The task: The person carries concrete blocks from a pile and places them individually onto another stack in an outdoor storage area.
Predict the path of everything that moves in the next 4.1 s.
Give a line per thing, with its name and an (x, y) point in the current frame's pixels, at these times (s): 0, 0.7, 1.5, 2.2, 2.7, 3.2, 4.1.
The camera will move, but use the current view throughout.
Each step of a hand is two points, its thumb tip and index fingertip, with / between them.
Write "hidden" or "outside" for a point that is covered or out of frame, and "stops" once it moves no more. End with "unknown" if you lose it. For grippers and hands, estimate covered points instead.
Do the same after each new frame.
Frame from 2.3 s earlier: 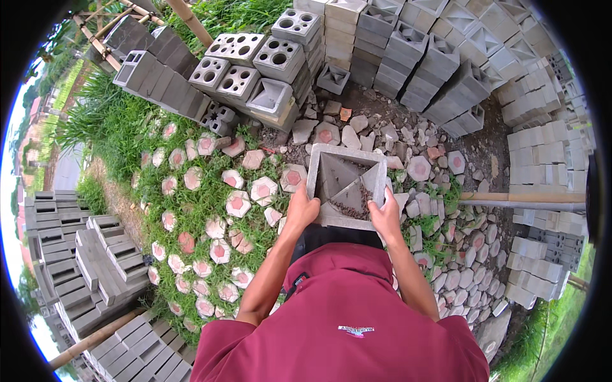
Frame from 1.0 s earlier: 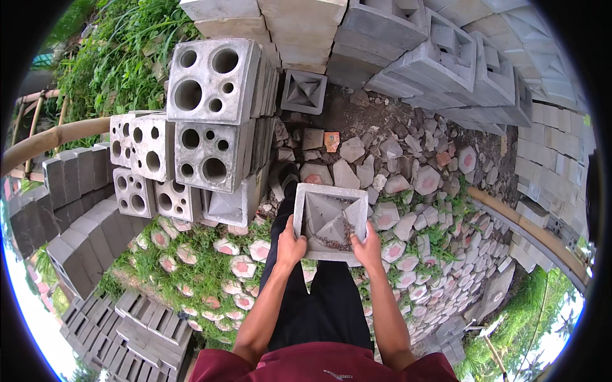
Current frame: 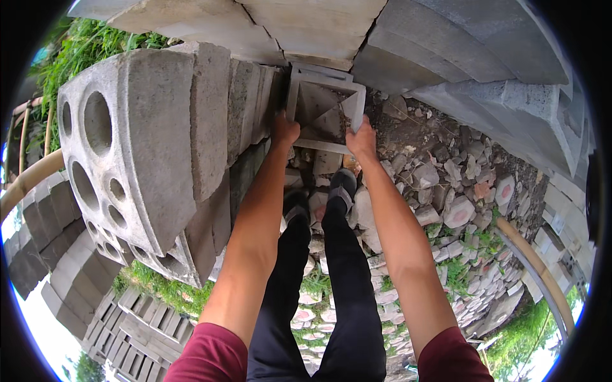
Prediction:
square concrete block with X pattern: (323, 113) (321, 90) (317, 89) (317, 89) (317, 89) (317, 89) hidden
left hand: (289, 123)/(285, 110) (289, 97)/(281, 86) (306, 209)/(307, 190) (332, 292)/(339, 282) (391, 381)/(398, 377) outside outside
right hand: (348, 128)/(363, 115) (343, 106)/(359, 94) (358, 205)/(371, 195) (358, 302)/(362, 293) outside/(381, 381) outside outside

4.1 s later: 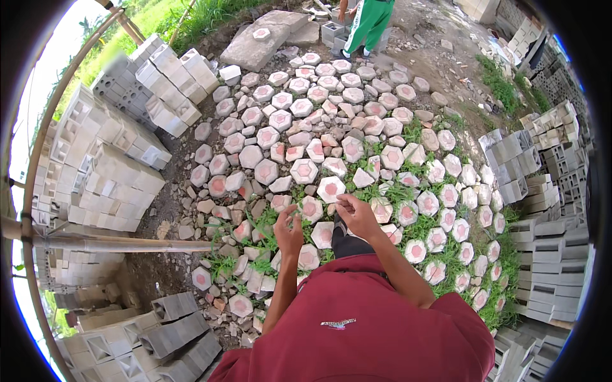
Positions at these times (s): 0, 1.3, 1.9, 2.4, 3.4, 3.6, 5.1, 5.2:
left hand: (296, 215)/(294, 206) (251, 73)/(252, 72) (258, 50)/(260, 50) (278, 14)/(279, 14) outside outside outside/(359, 1) outside/(360, 3)
right hand: (339, 207)/(339, 198) (295, 64)/(300, 66) (285, 39)/(288, 42) (298, 9)/(300, 11) (338, 1)/(340, 4) outside/(350, 2) outside outside

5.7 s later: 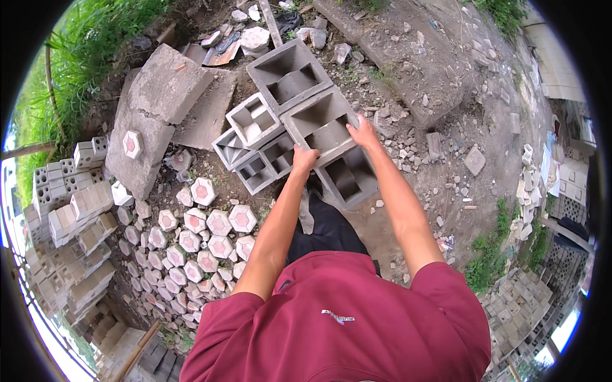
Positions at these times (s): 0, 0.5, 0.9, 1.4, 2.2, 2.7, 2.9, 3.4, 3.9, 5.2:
square concrete block with stepped openings: (321, 125) (315, 151) (244, 199) (187, 283) (159, 323) (162, 350) (165, 360) (171, 373) (182, 379) outside
left hand: (317, 152)/(307, 144) (302, 181)/(294, 163) (253, 236)/(241, 218) (209, 302)/(199, 296) (177, 332)/(181, 333) (174, 352)/(183, 355) (175, 361)/(184, 363) (180, 374)/(188, 375) (189, 380)/(195, 381) outside
right hand: (347, 126)/(358, 113) (339, 154)/(349, 144) (266, 190)/(273, 165) (196, 275)/(184, 261) (149, 312)/(147, 304) (147, 344)/(152, 337) (153, 354)/(157, 349) (159, 366)/(162, 363) (170, 373)/(173, 371) outside

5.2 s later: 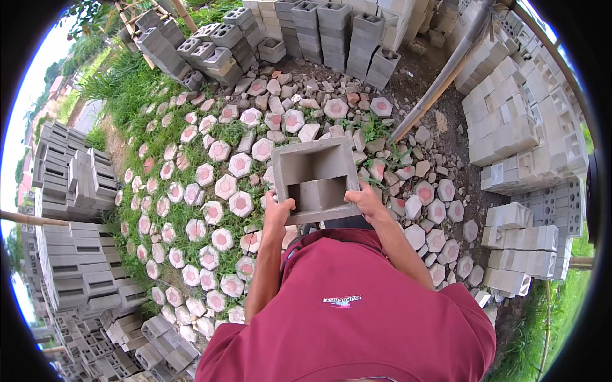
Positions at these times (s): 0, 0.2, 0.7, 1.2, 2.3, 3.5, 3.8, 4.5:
square concrete block with stepped openings: (317, 180) (308, 148) (284, 67) (287, 47) (296, 44) (381, 56) (389, 54) (389, 56)
left hand: (293, 205)/(282, 191) (284, 170)/(276, 159) (266, 86)/(259, 83) (268, 57)/(265, 55) (278, 52)/(277, 52) (368, 56)/(365, 56) (376, 53)/(368, 55) (380, 58)/(380, 61)
right hand: (346, 195)/(343, 181) (334, 160)/(332, 151) (307, 74)/(307, 71) (303, 53)/(307, 53) (305, 52)/(308, 56) (387, 66)/(389, 68) (394, 66)/(395, 67) (396, 65)/(397, 65)

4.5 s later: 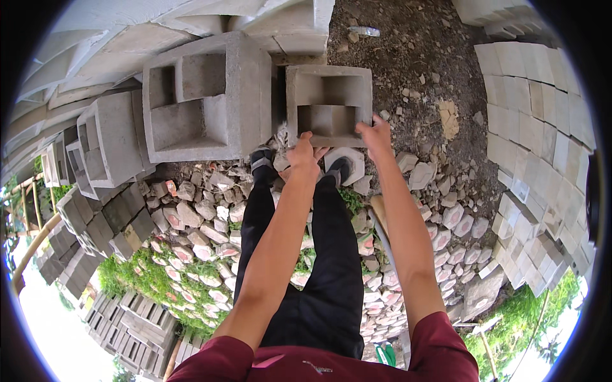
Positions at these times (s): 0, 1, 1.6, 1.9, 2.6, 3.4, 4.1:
left hand: (309, 133)/(311, 137) (311, 131)/(303, 126) (315, 132)/(302, 125) (312, 130)/(310, 125) (309, 131)/(309, 128) (304, 139)/(307, 136) (300, 201)/(302, 197)
right hand: (358, 127)/(358, 114) (356, 128)/(356, 120) (358, 128)/(362, 120) (357, 129)/(361, 120) (355, 129)/(360, 118) (368, 132)/(372, 132) (311, 230)/(316, 227)

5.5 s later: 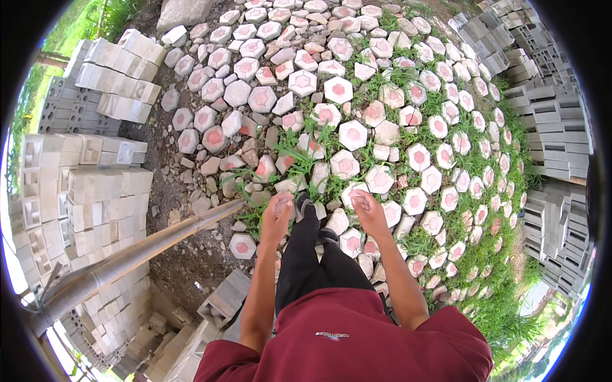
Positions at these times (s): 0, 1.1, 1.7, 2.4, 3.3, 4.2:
left hand: (289, 202)/(289, 196) (308, 16)/(305, 15) outside outside outside outside
right hand: (354, 201)/(357, 191) (362, 8)/(361, 5) outside outside outside outside

